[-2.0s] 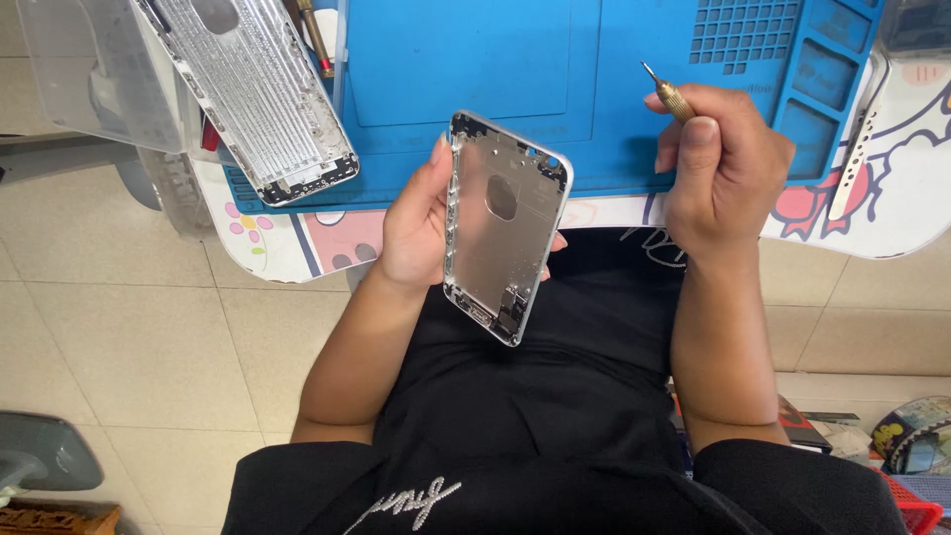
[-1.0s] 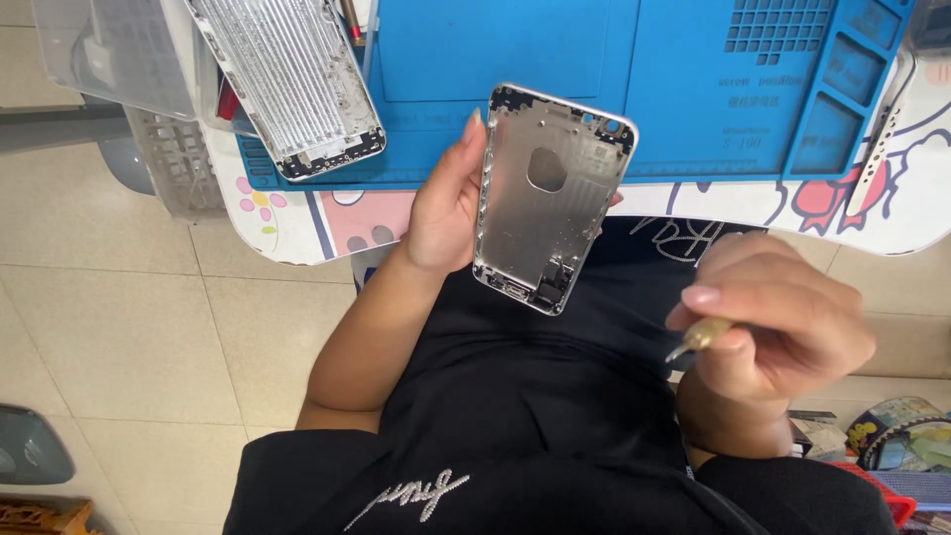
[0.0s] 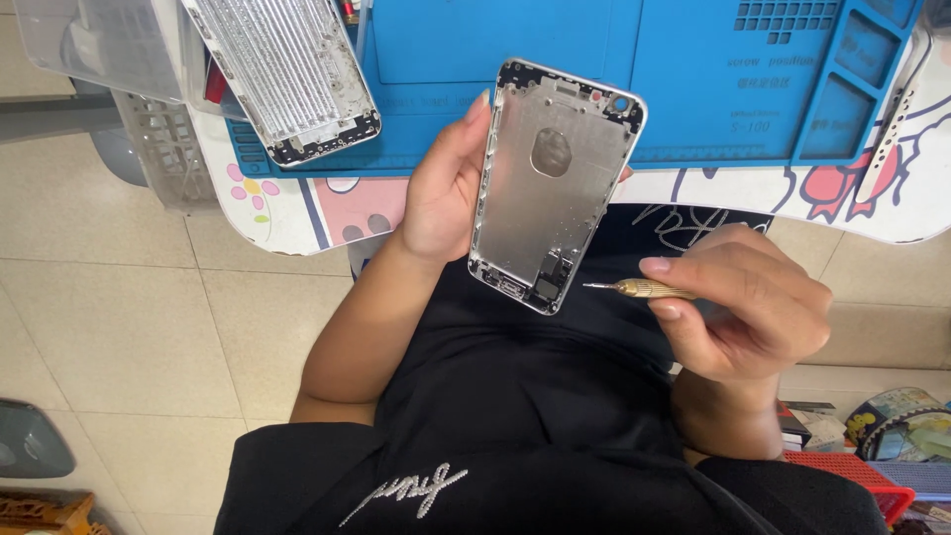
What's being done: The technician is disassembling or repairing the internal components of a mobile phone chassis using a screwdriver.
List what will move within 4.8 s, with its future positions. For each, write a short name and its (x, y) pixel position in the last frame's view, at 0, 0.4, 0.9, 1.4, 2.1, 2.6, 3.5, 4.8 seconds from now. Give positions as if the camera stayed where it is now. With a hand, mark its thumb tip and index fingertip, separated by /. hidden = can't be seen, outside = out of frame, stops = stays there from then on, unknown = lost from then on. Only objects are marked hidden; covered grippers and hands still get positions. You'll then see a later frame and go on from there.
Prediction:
silver phone housing with black speaker module: (551, 186) (535, 176) (511, 183) (544, 180) (557, 140) (737, 28) (758, 29) (758, 29)
silver phone housing with ribbed interior: (285, 56) (285, 56) (285, 56) (285, 56) (285, 56) (285, 56) (285, 56) (514, 270)
brass precision screwdriver: (648, 288) (635, 288) (636, 291) (650, 286) (713, 211) (901, 120) (693, 264) (592, 299)
left hand: (478, 101)/(578, 113) (459, 87)/(574, 109) (445, 91)/(535, 88) (466, 94)/(563, 118) (488, 105)/(557, 86) (546, 198)/(550, 110) (409, 104)/outside (503, 237)/(499, 188)
right hand: (644, 286)/(660, 257) (629, 290)/(649, 256) (634, 295)/(646, 262) (649, 284)/(664, 251) (639, 226)/(671, 238) (785, 124)/(830, 152) (640, 257)/(677, 274) (586, 307)/(547, 275)

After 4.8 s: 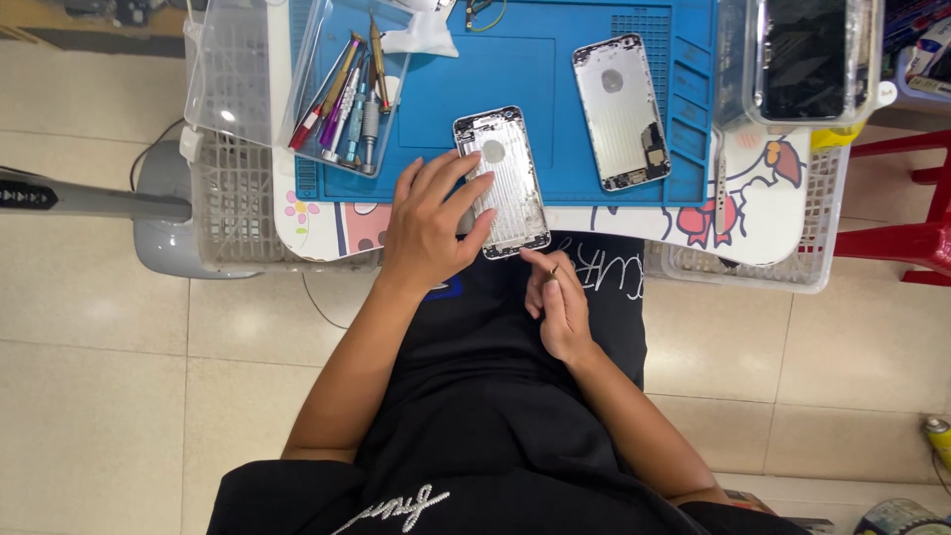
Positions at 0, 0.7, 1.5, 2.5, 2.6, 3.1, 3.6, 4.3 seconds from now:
silver phone housing with ribbed interior: (501, 183) (462, 124) (469, 120) (492, 129) (490, 130) (483, 125) (498, 127) (498, 137)
brass precision screwdriver: (553, 273) (551, 111) (533, 89) (537, 99) (533, 103) (509, 107) (510, 125) hidden
left hand: (489, 212)/(487, 175) (474, 202)/(482, 174) (490, 212)/(492, 184) (488, 191)/(492, 164) (487, 191)/(491, 163) (486, 189)/(488, 161) (491, 193)/(493, 163) (492, 197)/(494, 164)
right hand: (549, 277)/(519, 260) (567, 146)/(562, 110) (533, 85)/(523, 103) (521, 97)/(512, 117) (516, 99)/(510, 115) (488, 104)/(481, 81) (478, 124)/(486, 112) (496, 100)/(511, 87)

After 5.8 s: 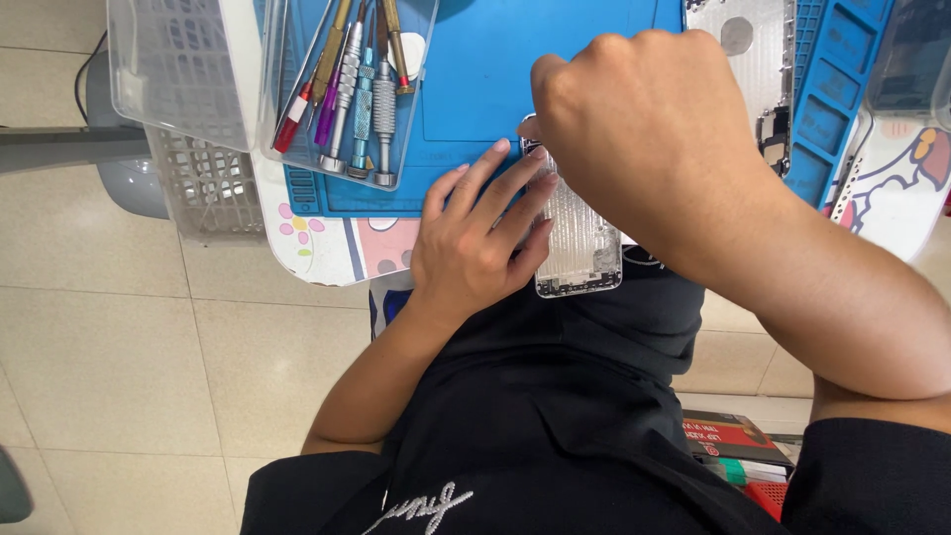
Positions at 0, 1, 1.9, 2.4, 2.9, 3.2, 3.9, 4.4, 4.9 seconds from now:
silver phone housing with ribbed interior: (572, 202) (575, 202) (577, 204) (579, 204) (579, 203) (579, 202) (577, 194) (577, 186) (577, 184)
brass precision screwdriver: hidden hidden hidden hidden (579, 123) (589, 129) (599, 102) (645, 109) (634, 108)
right hand: (532, 125)/(587, 110) (558, 119)/(558, 89) (568, 135)/(570, 102) (581, 140)/(534, 97) (577, 131)/(567, 83) (587, 130)/(558, 88) (603, 95)/(616, 90) (662, 110)/(632, 108) (635, 108)/(611, 108)

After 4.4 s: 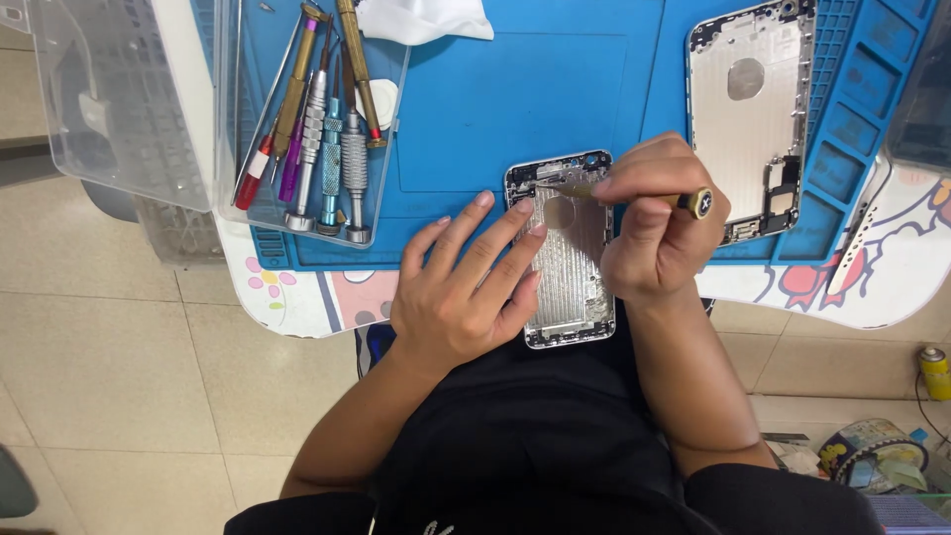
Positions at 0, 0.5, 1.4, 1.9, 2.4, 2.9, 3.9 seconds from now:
brass precision screwdriver: (632, 195) (619, 193) (604, 211) (602, 216) (584, 212) (573, 207) (553, 196)
right hand: (647, 206)/(619, 185) (620, 201)/(596, 184) (593, 219)/(581, 203) (586, 220)/(577, 203) (544, 212)/(559, 200) (507, 198)/(529, 180) (539, 213)/(538, 182)

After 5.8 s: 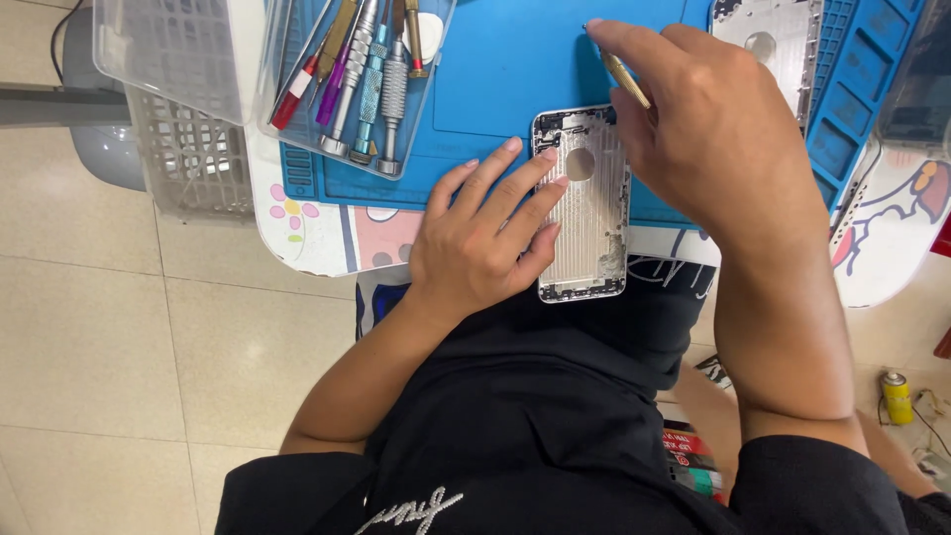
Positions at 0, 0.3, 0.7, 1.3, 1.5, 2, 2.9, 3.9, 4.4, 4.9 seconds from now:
brass precision screwdriver: (627, 80) (623, 82) (633, 76) (632, 111) (614, 128) (629, 103) (628, 96) (627, 102) (621, 104) (599, 95)
left hand: (548, 220)/(558, 182) (551, 221)/(557, 182) (551, 220)/(558, 182) (549, 218)/(556, 182) (550, 218)/(556, 183) (563, 224)/(558, 185) (649, 500)/(701, 495) (548, 227)/(565, 203) stops
right hand: (619, 91)/(601, 31) (619, 95)/(593, 17) (631, 90)/outside (602, 104)/(618, 75) (585, 113)/(594, 86) (588, 103)/(576, 108) (589, 95)/(576, 105) (590, 101)/(573, 109) (584, 103)/(567, 110) (558, 106)/(584, 35)

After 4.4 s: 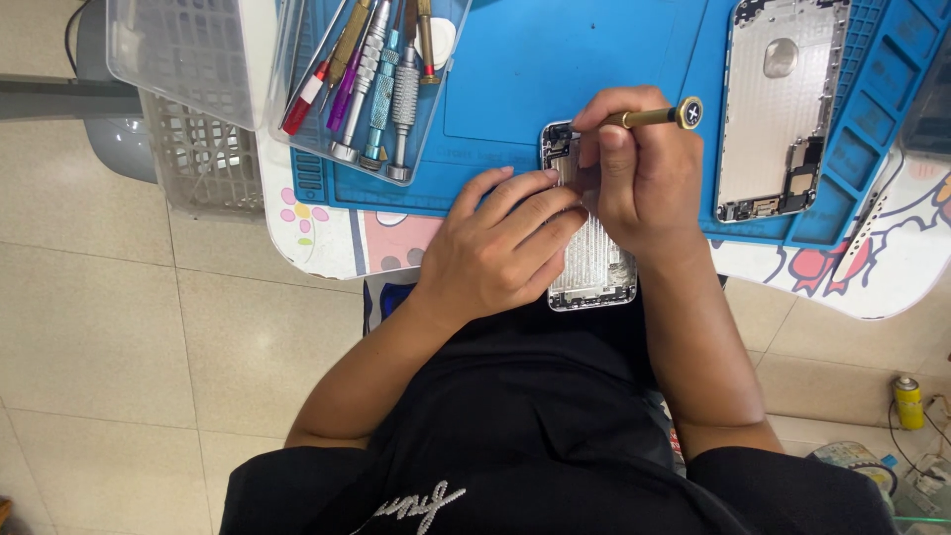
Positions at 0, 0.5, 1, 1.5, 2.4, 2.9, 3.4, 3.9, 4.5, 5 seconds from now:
brass precision screwdriver: (642, 117) (621, 113) (586, 131) (583, 126) (578, 118) (634, 104) (713, 93) (638, 119) (633, 106) (633, 108)
left hand: (562, 236)/(578, 211) (565, 237)/(580, 214) (566, 243)/(582, 213) (566, 239)/(580, 211) (566, 238)/(581, 209) (568, 238)/(580, 208) (556, 234)/(590, 196) (550, 233)/(591, 197) (614, 140)/(579, 43) (617, 135)/(582, 23)
right hand: (604, 117)/(585, 121) (577, 122)/(608, 54) (582, 132)/(611, 130) (570, 136)/(592, 100) (575, 130)/(572, 92) (620, 120)/(572, 46) (684, 88)/(738, 51) (631, 106)/(649, 106) (625, 114)/(634, 106) (627, 116)/(632, 107)

